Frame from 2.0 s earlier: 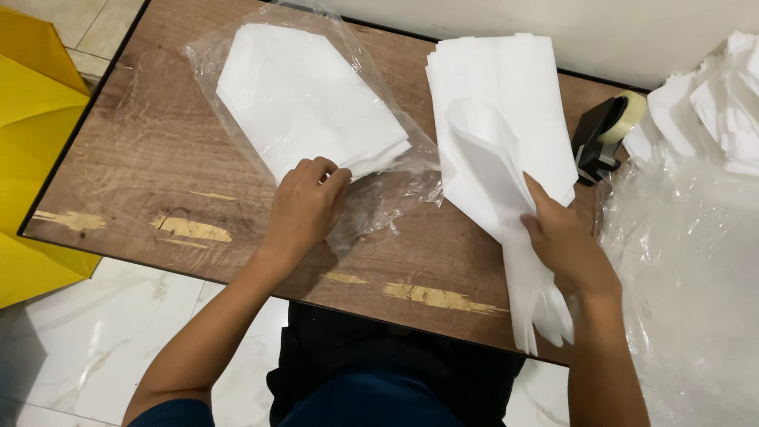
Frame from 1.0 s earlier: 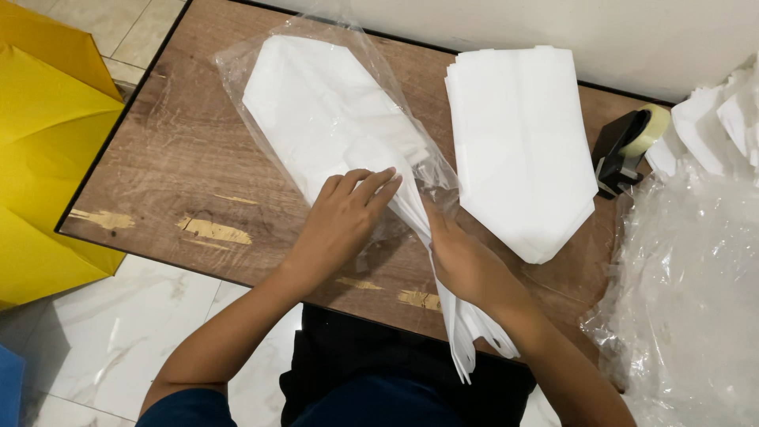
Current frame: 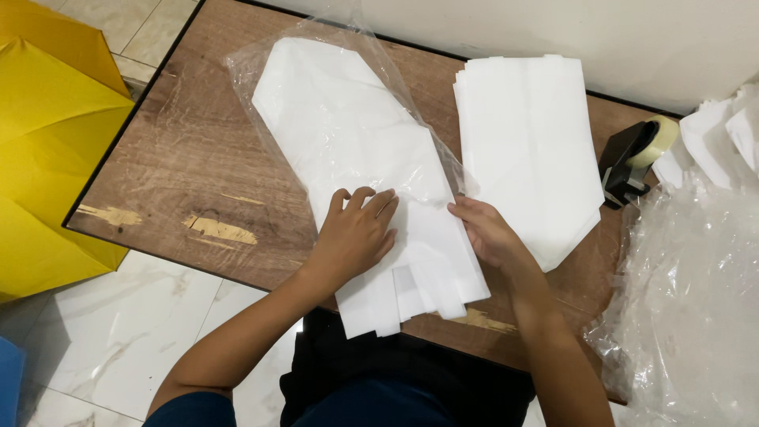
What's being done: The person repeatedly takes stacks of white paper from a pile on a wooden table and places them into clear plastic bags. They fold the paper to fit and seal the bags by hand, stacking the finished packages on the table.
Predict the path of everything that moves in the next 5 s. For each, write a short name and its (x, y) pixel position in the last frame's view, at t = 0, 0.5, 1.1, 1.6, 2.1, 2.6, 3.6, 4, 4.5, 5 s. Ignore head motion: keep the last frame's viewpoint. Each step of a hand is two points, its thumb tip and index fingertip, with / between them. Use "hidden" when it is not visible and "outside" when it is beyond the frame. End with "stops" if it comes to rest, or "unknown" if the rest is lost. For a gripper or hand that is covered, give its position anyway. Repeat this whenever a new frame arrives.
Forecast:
white folded paper bag: (391, 225) (395, 206) (390, 186) (371, 160) (338, 142) (343, 128) (329, 124) (331, 119) (329, 122) (331, 113)
clear plastic bag: (349, 128) (357, 128) (357, 134) (347, 134) (334, 131) (335, 125) (322, 128) (322, 124) (335, 127) (342, 125)
left hand: (388, 232)/(394, 205) (389, 230)/(402, 200) (378, 222)/(404, 194) (392, 233)/(415, 205) (394, 233)/(421, 205) (337, 221)/(330, 209) (374, 230)/(376, 222) (374, 232)/(376, 222) (384, 215)/(391, 201) (388, 186)/(379, 168)
right hand: (447, 208)/(444, 199) (462, 222)/(458, 205) (446, 234)/(448, 213) (421, 218)/(433, 193) (402, 197)/(414, 168) (404, 185)/(415, 163) (376, 187)/(420, 165) (374, 181)/(406, 158) (369, 184)/(384, 174) (370, 185)/(374, 162)

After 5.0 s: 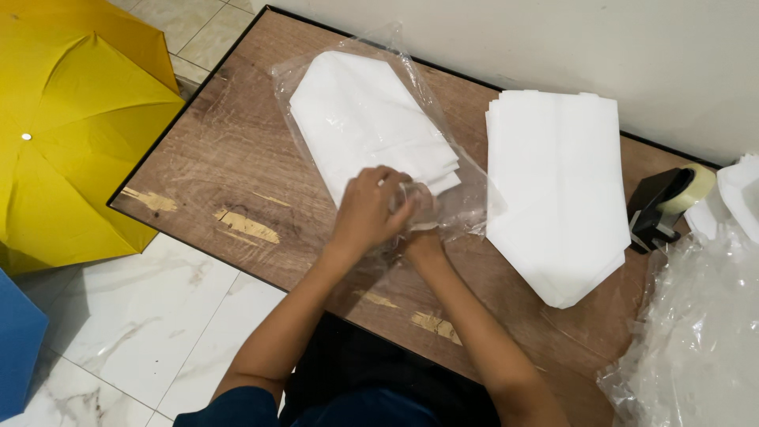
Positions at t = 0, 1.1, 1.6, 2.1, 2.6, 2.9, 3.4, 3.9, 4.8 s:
white folded paper bag: (557, 192) (557, 192) (567, 196) (598, 242) (546, 188) (480, 194) (487, 186) (486, 241) (499, 250)
clear plastic bag: (379, 140) (393, 157) stops
left hand: (413, 203)/(407, 184) (412, 215)/(396, 175) (539, 277)/(570, 252) (565, 242)/(606, 241) (454, 189)/(480, 172) (387, 200)/(396, 178) (365, 195)/(371, 187) (447, 240)/(428, 199) (493, 321)/(529, 293)
right hand: (395, 200)/(401, 179) (525, 275)/(551, 247) (559, 289)/(561, 280) (599, 274)/(668, 285) (614, 264)/(691, 272) (593, 263)/(651, 270) (653, 276)/(695, 245) (585, 292)/(602, 283) (595, 291)/(607, 275)

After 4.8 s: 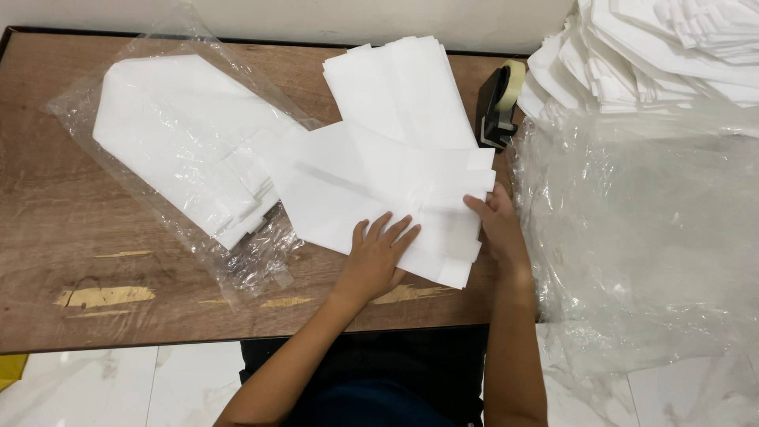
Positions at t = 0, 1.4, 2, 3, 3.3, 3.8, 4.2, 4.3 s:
white folded paper bag: (385, 199) (362, 207) (363, 206) (361, 203) (368, 204) (383, 205) (395, 200) (397, 200)
left hand: (399, 267)/(419, 228) (374, 257)/(395, 226) (403, 291)/(406, 228) (395, 246)/(400, 235) (378, 231)/(389, 214) (356, 217)/(364, 208) (376, 230)/(364, 190) (379, 227)/(363, 188)
right hand: (467, 202)/(474, 183) (414, 257)/(414, 206) (414, 244)/(415, 190) (399, 266)/(395, 216) (423, 245)/(408, 226) (431, 241)/(405, 209) (401, 239)/(420, 181) (399, 232)/(419, 175)

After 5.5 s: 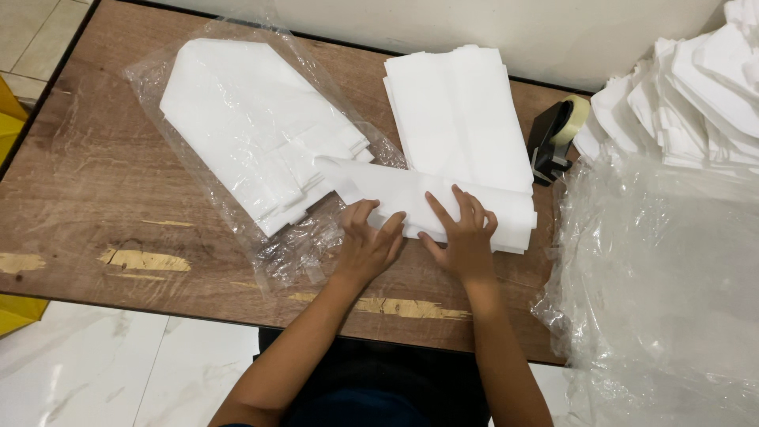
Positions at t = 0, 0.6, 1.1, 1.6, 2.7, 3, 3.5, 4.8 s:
white folded paper bag: (429, 204) (433, 205) (432, 205) (431, 202) (431, 194) (434, 199) (437, 194) (436, 190)
left hand: (401, 227)/(401, 214) (400, 228)/(403, 205) (404, 230)/(402, 207) (397, 226)/(408, 213) (400, 229)/(406, 205) (388, 214)/(396, 205) (396, 221)/(397, 209) (395, 223)/(397, 209)
right hand: (423, 232)/(428, 196) (424, 237)/(449, 189) (425, 238)/(452, 189) (442, 243)/(437, 199) (436, 218)/(437, 206) (461, 209)/(491, 194) (438, 223)/(454, 197) (442, 221)/(450, 204)

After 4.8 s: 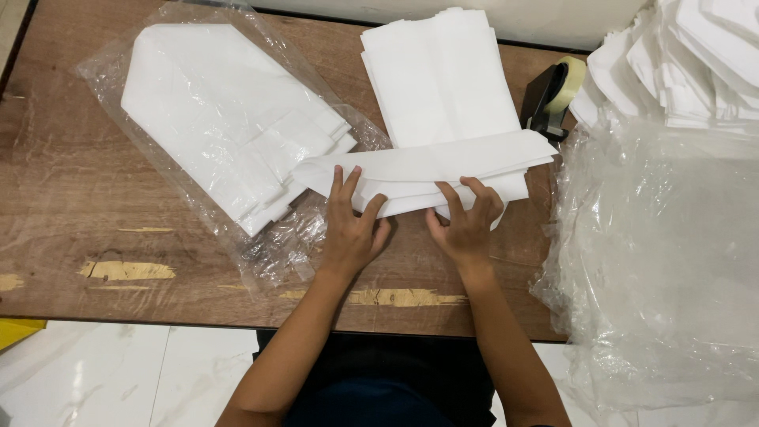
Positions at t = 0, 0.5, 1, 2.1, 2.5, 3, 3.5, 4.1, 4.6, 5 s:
white folded paper bag: (425, 173) (424, 168) (422, 152) (444, 197) (457, 194) (448, 202) (454, 175) (426, 248) (403, 256) (362, 227)
left hand: (383, 212)/(383, 197) (385, 210)/(387, 199) (394, 213)/(394, 199) (385, 212)/(378, 196) (378, 204)/(355, 180) (376, 207)/(366, 189) (323, 243)/(311, 195) (301, 224)/(303, 226) (270, 173)/(272, 168) (291, 201)/(294, 191)
right hand: (434, 204)/(440, 187) (428, 208)/(437, 191) (432, 197)/(441, 196) (455, 212)/(446, 200) (423, 185)/(433, 152) (422, 205)/(436, 191) (487, 205)/(499, 193) (451, 263)/(451, 207) (427, 283)/(400, 233) (380, 242)/(362, 185)

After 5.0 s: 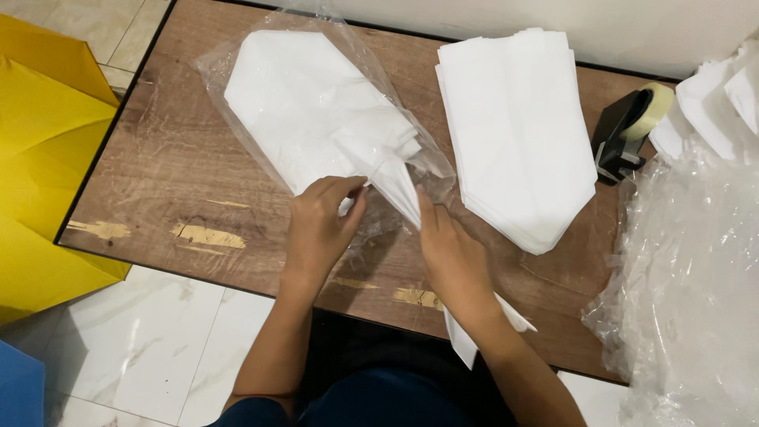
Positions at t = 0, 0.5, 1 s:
white folded paper bag: (421, 225) (388, 230) (390, 231)
left hand: (361, 192)/(365, 183) (361, 202)/(366, 193) (372, 231)/(362, 213)
right hand: (436, 243)/(426, 187) (429, 211)/(431, 183) (431, 197)/(439, 185)

